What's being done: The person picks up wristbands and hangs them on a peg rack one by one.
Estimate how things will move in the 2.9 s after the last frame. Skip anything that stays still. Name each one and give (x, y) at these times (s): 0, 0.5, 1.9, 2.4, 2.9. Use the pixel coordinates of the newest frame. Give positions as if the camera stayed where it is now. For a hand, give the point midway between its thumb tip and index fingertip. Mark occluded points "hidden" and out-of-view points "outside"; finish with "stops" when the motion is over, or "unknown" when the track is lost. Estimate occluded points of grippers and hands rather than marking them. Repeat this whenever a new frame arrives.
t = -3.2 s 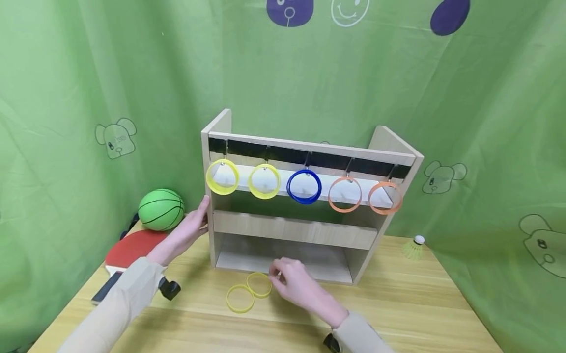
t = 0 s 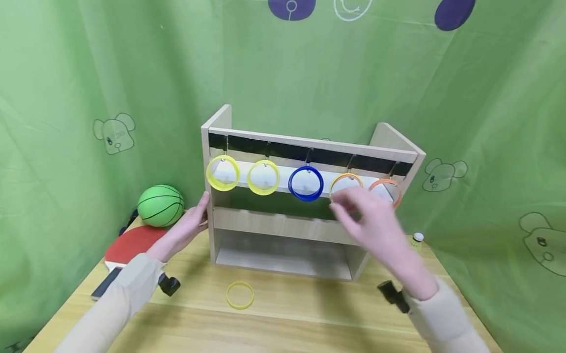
yellow wristband: (240, 294) (240, 294) (261, 291) (300, 258) (358, 216)
right hand: (344, 205) (276, 280) (281, 273) (319, 244) (380, 200)

